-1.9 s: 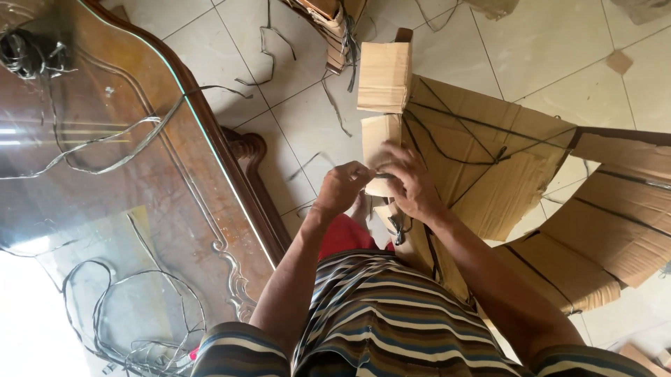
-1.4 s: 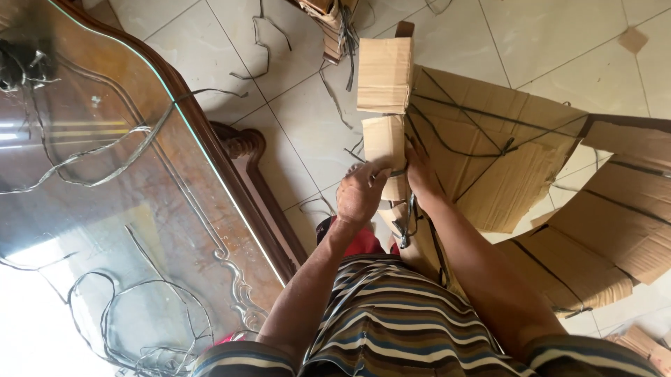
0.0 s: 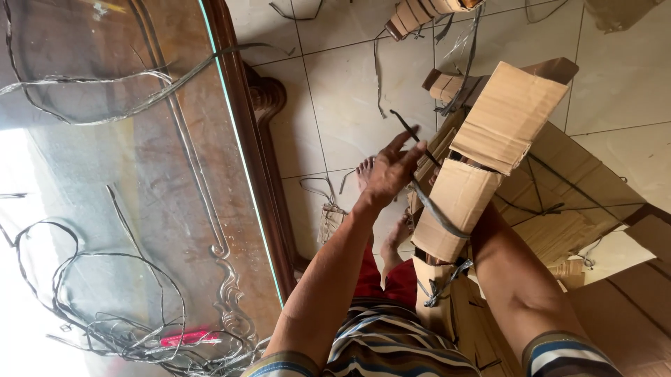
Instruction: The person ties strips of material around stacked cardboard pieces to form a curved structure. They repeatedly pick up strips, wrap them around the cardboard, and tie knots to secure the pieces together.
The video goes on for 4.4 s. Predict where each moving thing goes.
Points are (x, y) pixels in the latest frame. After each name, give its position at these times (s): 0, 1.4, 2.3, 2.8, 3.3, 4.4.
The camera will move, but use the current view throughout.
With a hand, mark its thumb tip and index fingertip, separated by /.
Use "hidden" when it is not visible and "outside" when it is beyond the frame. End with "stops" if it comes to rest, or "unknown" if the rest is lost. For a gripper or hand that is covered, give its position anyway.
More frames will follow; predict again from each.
short black plastic strip: (432, 207) (495, 216) (520, 227) (516, 179) (535, 215) (526, 234)
left hand: (427, 146)/(419, 143) (488, 202)/(491, 180) (496, 204)/(494, 198) (498, 218)/(492, 214) (520, 225)/(536, 213) (482, 198)/(488, 181)
right hand: (448, 148)/(449, 135) (495, 204)/(477, 227) (583, 236)/(565, 224) (554, 202)/(519, 225) (549, 227)/(518, 216) (497, 216)/(475, 225)

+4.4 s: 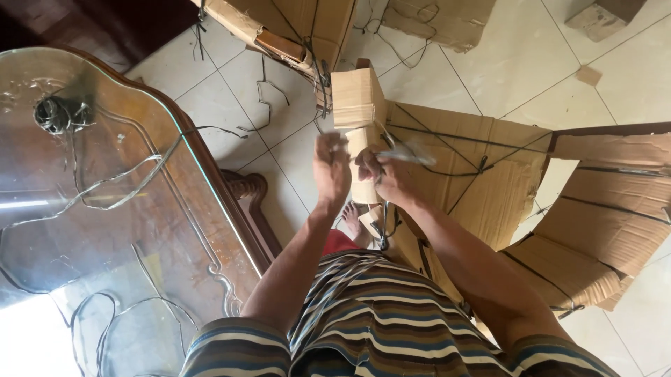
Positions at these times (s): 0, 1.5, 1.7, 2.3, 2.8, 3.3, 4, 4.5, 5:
short black plastic strip: (390, 155) (390, 155) (398, 120) (387, 149) (387, 133) (379, 166) (355, 151) (361, 145) (358, 153)
left hand: (345, 143)/(347, 133) (392, 153)/(386, 160) (395, 150)/(384, 159) (385, 148)/(380, 152) (376, 140)/(374, 135) (372, 170)/(370, 163) (317, 155)/(313, 170) (307, 134)/(308, 146) (311, 112)/(317, 128)
right hand: (366, 152)/(361, 166) (384, 135)/(383, 135) (387, 147)/(389, 129) (386, 165)/(392, 139) (380, 156)/(382, 155) (379, 161)/(378, 166) (390, 156)/(393, 161) (406, 115)/(396, 135) (376, 136)/(377, 139)

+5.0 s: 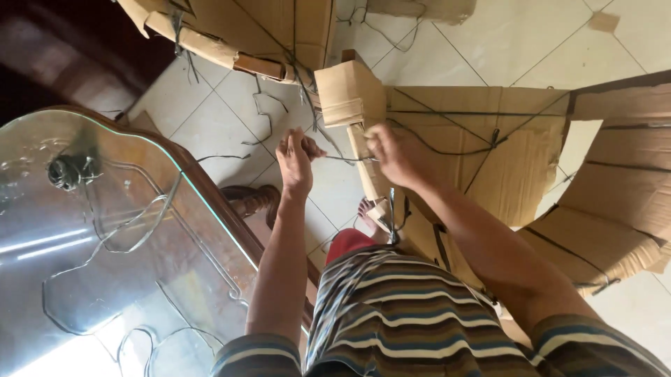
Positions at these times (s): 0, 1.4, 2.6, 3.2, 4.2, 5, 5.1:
short black plastic strip: (354, 159) (385, 146) (372, 143) (367, 154) (372, 159) (369, 154) (369, 154)
left hand: (299, 126)/(308, 141) (376, 150)/(380, 147) (367, 158)/(360, 135) (361, 155)/(359, 147) (350, 166)/(350, 171) (374, 179)/(358, 166) (378, 187)/(360, 169)
right hand: (370, 139)/(373, 140) (396, 116)/(388, 114) (373, 142)/(380, 135) (369, 159)/(368, 160) (397, 151)/(403, 146) (536, 196)/(536, 189) (575, 206)/(568, 199)

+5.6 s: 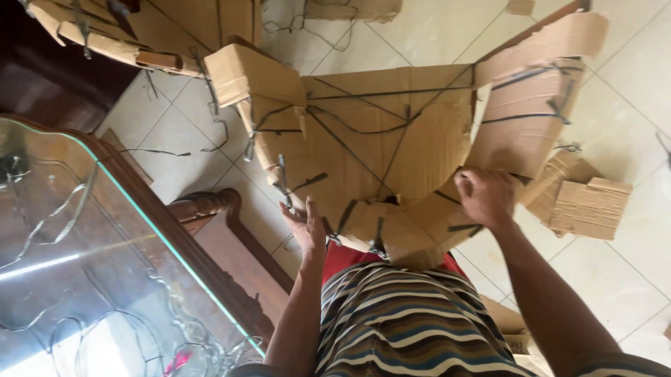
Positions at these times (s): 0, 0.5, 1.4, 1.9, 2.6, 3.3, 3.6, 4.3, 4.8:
cardboard-wrapped wooden chair: (388, 147) (393, 154) (408, 152) (419, 157) (410, 140) (445, 162) (450, 150) (433, 160) (421, 161)
left hand: (309, 196)/(278, 202) (334, 220)/(299, 217) (433, 277)/(423, 276) (481, 250)/(468, 245) (569, 210)/(548, 208) (533, 211)/(529, 220) (563, 155)/(552, 199) (558, 172)/(552, 196) (566, 164)/(573, 184)
right hand: (458, 180)/(460, 176) (457, 181)/(459, 177) (507, 184)/(500, 175) (501, 191)/(492, 180) (572, 20)/(567, 18) (639, 90)/(620, 86) (647, 72)/(611, 75) (613, 8)/(592, 21) (517, 7)/(504, 21)

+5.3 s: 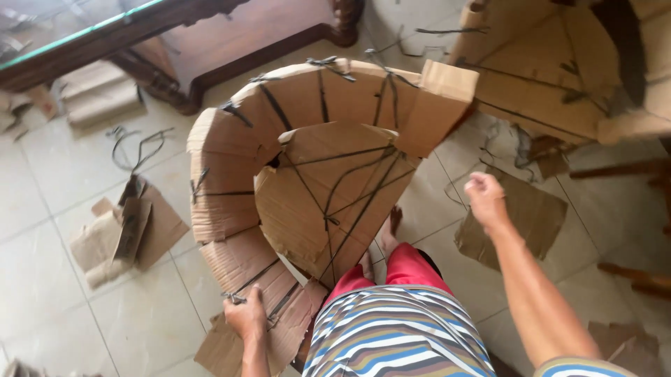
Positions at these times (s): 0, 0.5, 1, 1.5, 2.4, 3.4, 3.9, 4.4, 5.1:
cardboard-wrapped wooden chair: (309, 188) (320, 196) (317, 194) (306, 174) (301, 171) (303, 175) (293, 177) (292, 172) (304, 169)
left hand: (256, 286)/(245, 300) (253, 282)/(244, 303) (250, 280)/(242, 298) (223, 245)/(212, 261) (209, 234)/(189, 254) (213, 233)/(174, 251) (333, 29)/(314, 66) (330, 27)/(316, 57) (265, 83)/(256, 87)
right hand: (469, 186)/(471, 176) (417, 81)/(426, 57) (405, 85)/(403, 83) (392, 71)/(393, 66) (382, 70)/(385, 57) (378, 67)/(383, 57) (375, 70)/(378, 58) (376, 66)/(379, 52) (377, 65)/(381, 52)

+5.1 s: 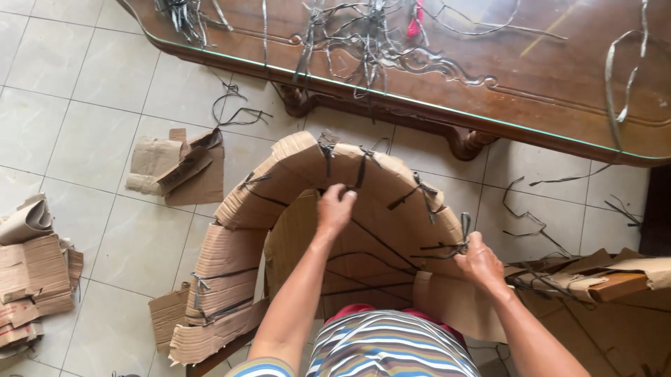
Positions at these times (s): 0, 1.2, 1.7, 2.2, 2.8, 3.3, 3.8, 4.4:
cardboard-wrapped wooden chair: (335, 251) (333, 241) (346, 244) (345, 241) (320, 235) stops
long gray-black plastic strip: (308, 44) (308, 44) (304, 63) (282, 57) (345, 137) (346, 216) (366, 332) (428, 371)
left hand: (353, 193)/(345, 185) (267, 163)/(261, 153) (292, 86)/(297, 96) (279, 78)/(280, 79) (386, 272)/(388, 272) (361, 241)/(372, 254) (354, 299)/(366, 310) (420, 347)/(414, 339)
right hand: (456, 256)/(469, 245) (455, 248)/(465, 241) (455, 249)/(465, 243) (456, 249)/(468, 245) (395, 228)/(382, 225) (403, 323)/(400, 329) (427, 367)/(436, 332) outside

